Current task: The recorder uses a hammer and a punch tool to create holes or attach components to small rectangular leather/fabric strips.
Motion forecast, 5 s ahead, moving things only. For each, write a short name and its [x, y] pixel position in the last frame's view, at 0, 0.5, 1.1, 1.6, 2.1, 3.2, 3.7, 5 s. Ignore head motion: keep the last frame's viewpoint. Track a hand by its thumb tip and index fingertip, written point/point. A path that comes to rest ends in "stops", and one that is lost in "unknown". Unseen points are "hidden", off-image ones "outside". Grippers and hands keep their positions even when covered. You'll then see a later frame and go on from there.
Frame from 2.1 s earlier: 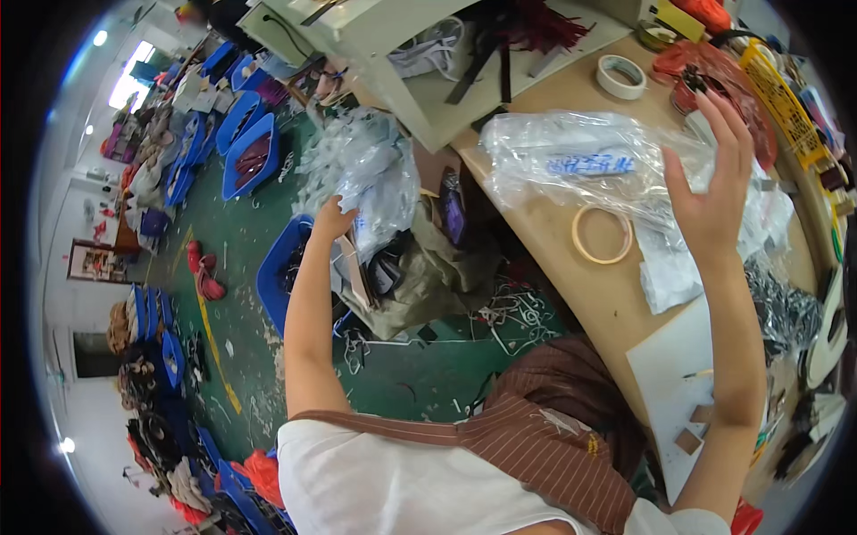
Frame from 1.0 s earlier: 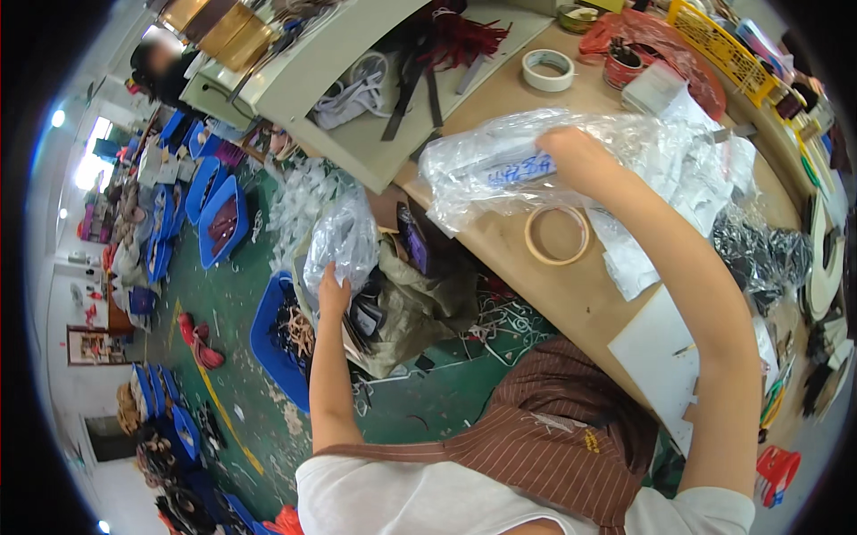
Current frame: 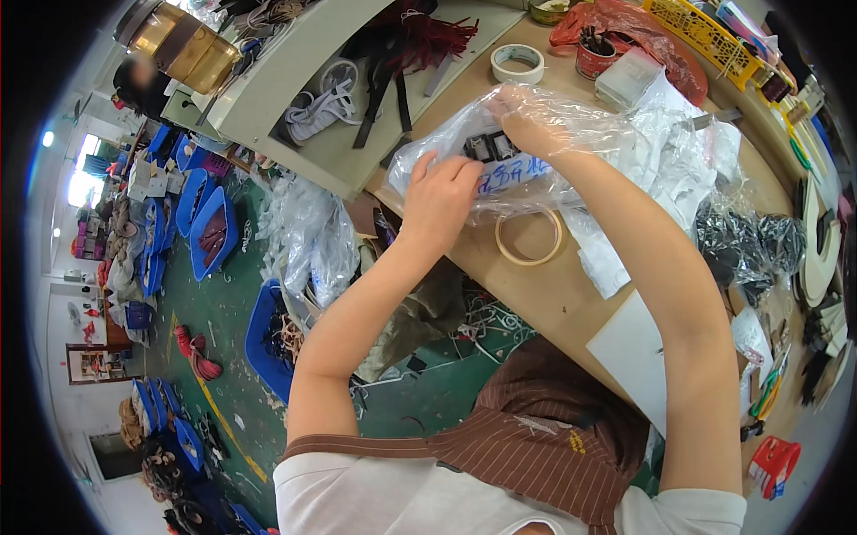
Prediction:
clear plastic bag with blue lettering: [495, 158] [496, 147] [500, 145] [509, 149] [475, 121] [482, 101] stops
clear plastic bag with white contents: [321, 247] [321, 247] [321, 247] [321, 247] [321, 247] [281, 229] [212, 451] hidden
left hand: [475, 186]/[477, 177] [472, 160]/[463, 127] [486, 160]/[470, 126] [492, 177]/[487, 139] [414, 97]/[425, 98] [261, 236]/[268, 240] [185, 490]/[191, 480] [372, 283]/[295, 251]
right hand: [483, 105]/[485, 98] [504, 103]/[503, 96] [524, 112]/[504, 101] [571, 134]/[551, 110] [549, 99]/[550, 89] [503, 282]/[468, 225] [502, 241]/[468, 204] [714, 426]/[732, 399]

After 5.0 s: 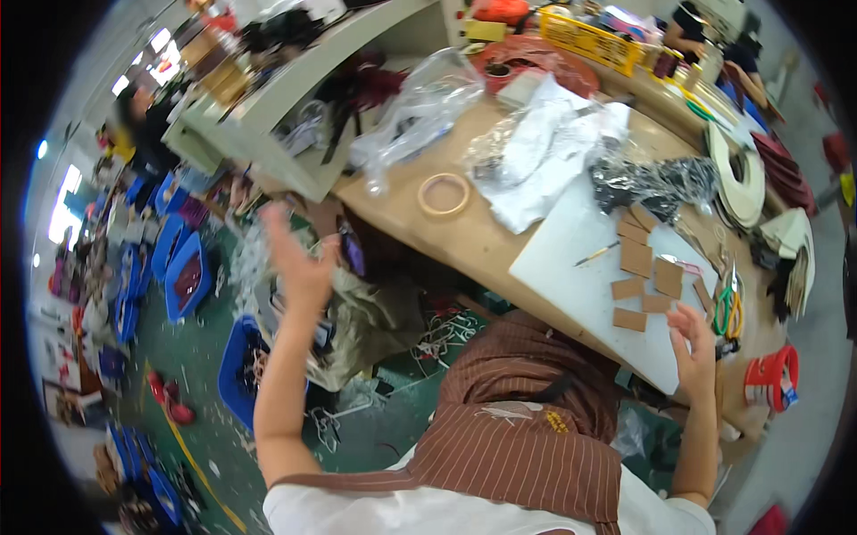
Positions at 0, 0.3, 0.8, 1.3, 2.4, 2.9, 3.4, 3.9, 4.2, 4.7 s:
hammer with wooden handle: [724, 350] [724, 350] [724, 350] [724, 350] [724, 350] [724, 350] [773, 331] [786, 244] [766, 265] [796, 258]
slim metal hole punch: [597, 253] [597, 253] [597, 253] [608, 249] hidden [633, 234] [664, 251] [672, 263] [667, 254] [675, 266]
crumpled white wrapping sheet: [549, 154] [554, 138] [523, 141] [525, 156] stops
pink thread snips: [683, 265] [683, 265] [683, 265] [683, 265] [686, 262] [703, 256] stops
left hand: [333, 239]/[279, 207] [555, 195]/[547, 149] [507, 179]/[500, 152] [580, 273]/[597, 253] [607, 224]/[607, 219] [640, 237]/[639, 241] [664, 265]/[660, 268] [667, 273]/[658, 271] [669, 266]/[662, 268] [669, 277]/[666, 268]
right hand: [672, 337]/[679, 306] [675, 383]/[678, 366] [672, 366]/[670, 349] [666, 300]/[667, 282] [692, 280]/[695, 258] [722, 365]/[731, 353] [761, 367]/[751, 366] [772, 303]/[768, 288] [756, 300]/[746, 301] [730, 310]/[732, 297]

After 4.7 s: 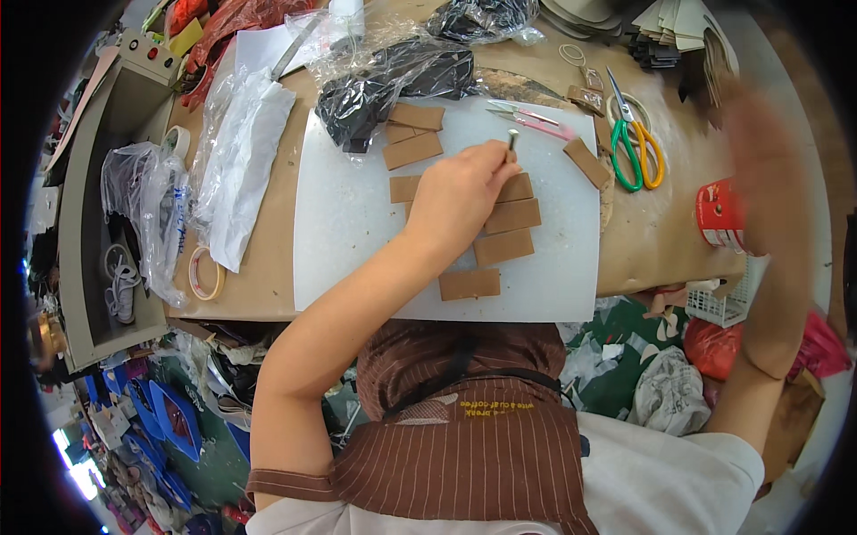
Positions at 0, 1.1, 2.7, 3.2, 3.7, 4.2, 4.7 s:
hammer with wooden handle: [743, 74] [803, 257] [796, 173] [741, 158] [629, 207] [702, 226] [794, 325]
slim metal hole punch: [512, 147] [502, 165] [496, 170] [506, 155] [503, 168] [500, 179] [512, 190]
left hand: [510, 167]/[500, 157] [502, 183]/[498, 179] [511, 187]/[498, 192] [519, 181]/[507, 181] [519, 209]/[504, 202] [510, 203]/[502, 206] [518, 211]/[509, 211]
right hand: [635, 172]/[631, 146] [834, 164]/[778, 148] [771, 188]/[747, 164] [720, 192]/[700, 165] [669, 181]/[657, 131] [696, 247]/[680, 213] [836, 306]/[802, 241]

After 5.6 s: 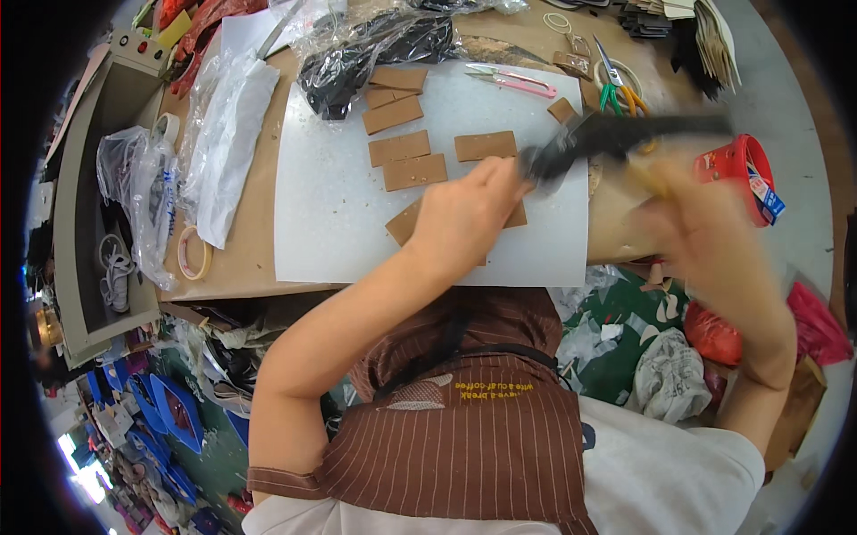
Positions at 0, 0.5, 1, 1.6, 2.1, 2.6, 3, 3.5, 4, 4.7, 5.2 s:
hammer with wooden handle: [647, 170] [702, 183] [818, 143] [717, 152] [792, 129] [679, 217] [701, 207] [823, 193] [760, 197] [669, 203] [680, 164]
slim metal hole punch: [484, 160] [479, 164] [514, 171] [481, 167] [515, 174] [476, 186] [471, 193] [478, 185] [479, 171] [388, 133] [322, 112]
left hand: [516, 189]/[502, 181] [491, 184]/[483, 183] [510, 191]/[499, 189] [496, 179]/[485, 179] [506, 192]/[496, 185] [484, 201]/[474, 202] [489, 215]/[478, 209] [487, 207]/[480, 204] [491, 195]/[480, 195] [500, 218]/[482, 212] [340, 118]/[338, 125]
right hand: [677, 210]/[674, 163] [694, 210]/[675, 182] [833, 222]/[797, 191] [716, 169]/[692, 171] [766, 166]/[721, 138] [673, 235]/[656, 209] [692, 231]/[673, 194] [794, 206]/[772, 178] [709, 242]/[688, 206] [666, 222]/[661, 191] [674, 167]/[684, 159]

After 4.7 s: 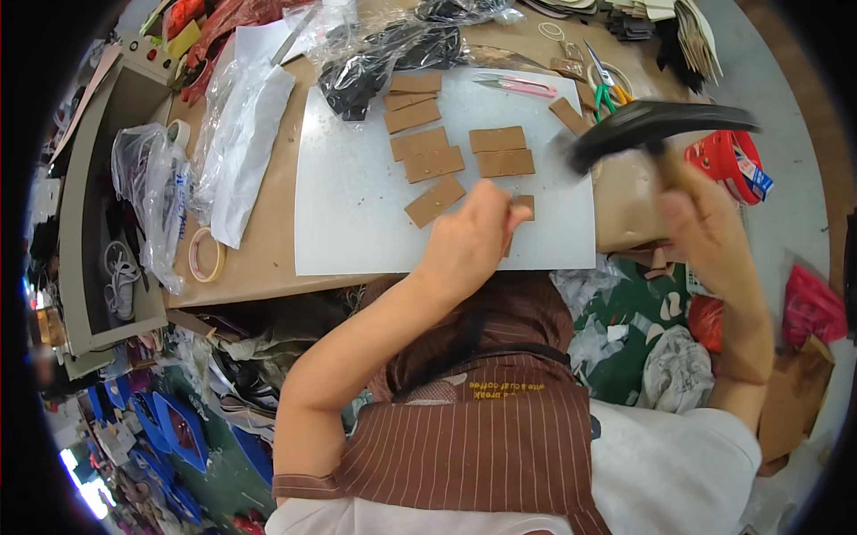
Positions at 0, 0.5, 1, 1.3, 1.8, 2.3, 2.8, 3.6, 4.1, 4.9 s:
hammer with wooden handle: [668, 171] [674, 152] [679, 129] [679, 129] [679, 129] [679, 129] [679, 129] [731, 85] [561, 64] [533, 4]
slim metal hole punch: [410, 124] [346, 104] [427, 187] [480, 162] [564, 130] [438, 213] [432, 174] [393, 124] stops
brown leather strip: [415, 83] [415, 83] [415, 83] [415, 83] [415, 83] [406, 111] [499, 174] stops
brown leather strip: [404, 99] [404, 99] [404, 99] [404, 99] [404, 99] [405, 123] [452, 167] [405, 155] stops
brown leather strip: [412, 116] [412, 116] [412, 116] [412, 116] [412, 116] [441, 189] [434, 224] stops
brown leather strip: [419, 143] [419, 143] [441, 142] hidden hidden hidden hidden hidden hidden hidden
brown leather strip: [434, 165] [434, 165] [450, 165] [494, 160] hidden hidden hidden hidden hidden hidden
brown leather strip: [435, 201] [435, 201] [449, 185] [504, 180] hidden hidden hidden hidden hidden hidden
brown leather strip: [497, 139] [497, 139] [497, 139] [528, 128] hidden hidden hidden hidden hidden hidden
brown leather strip: [505, 163] [505, 163] [505, 163] [530, 156] hidden hidden hidden hidden hidden hidden
brown leather strip: [521, 207] [521, 207] [521, 207] [534, 179] hidden hidden hidden hidden hidden hidden
left hand: [515, 203]/[499, 198] [365, 110]/[361, 117] [447, 249]/[412, 180] [496, 242]/[471, 182] [547, 145]/[546, 100] [418, 210]/[424, 180] [435, 198]/[423, 172] [399, 132]/[405, 130] [404, 139]/[406, 140] [413, 136]/[413, 138]
right hand: [667, 194]/[660, 170] [668, 157]/[677, 150] [513, 245]/[511, 160] [517, 217]/[504, 152] [638, 102]/[645, 73] [436, 126]/[421, 105] [528, 165]/[517, 152] [725, 98]/[720, 99] [595, 81]/[581, 96] [590, 11]/[573, 54]

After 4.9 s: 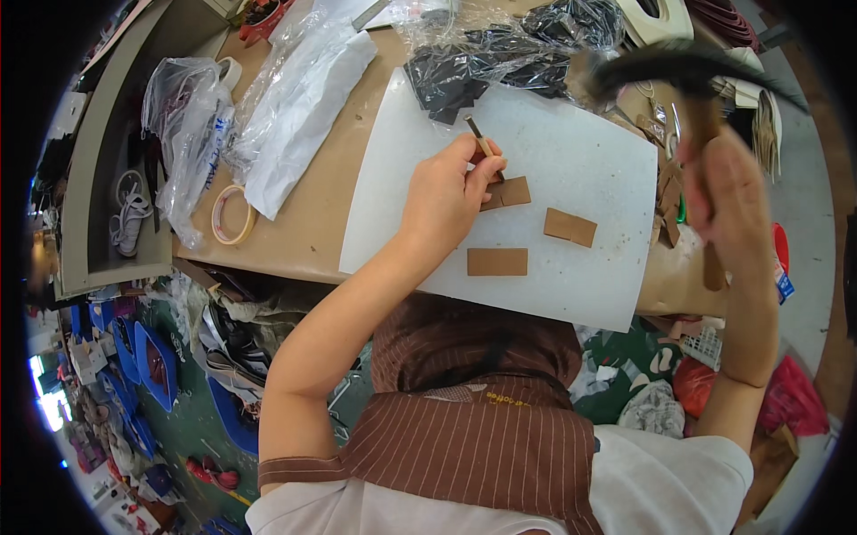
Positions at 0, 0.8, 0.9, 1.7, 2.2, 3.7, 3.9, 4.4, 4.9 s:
hammer with wooden handle: [702, 120] [734, 107] [781, 94] [695, 199] [719, 180] [745, 202] [624, 300] [627, 274] [588, 265]
slim metal hole punch: [483, 146] [470, 147] [483, 143] [491, 163] [482, 166] [482, 156] [478, 215] [468, 199] hidden
brown leather strip: [497, 262] [497, 262] [497, 262] [497, 262] [497, 262] [497, 262] [505, 255] [501, 242] [505, 241]
left hand: [499, 162]/[497, 163] [492, 160]/[491, 163] [493, 159]/[493, 162] [496, 169]/[487, 174] [492, 184]/[486, 180] [504, 163]/[486, 168] [497, 236]/[481, 234] [483, 211]/[478, 216] [493, 223]/[479, 219]
right hand: [729, 133]/[693, 157] [766, 129]/[725, 153] [793, 115]/[746, 136] [716, 204]/[685, 225] [733, 195]/[696, 197] [763, 224]/[719, 227] [618, 312]/[626, 305] [624, 279]/[639, 287] [668, 245]/[649, 229]

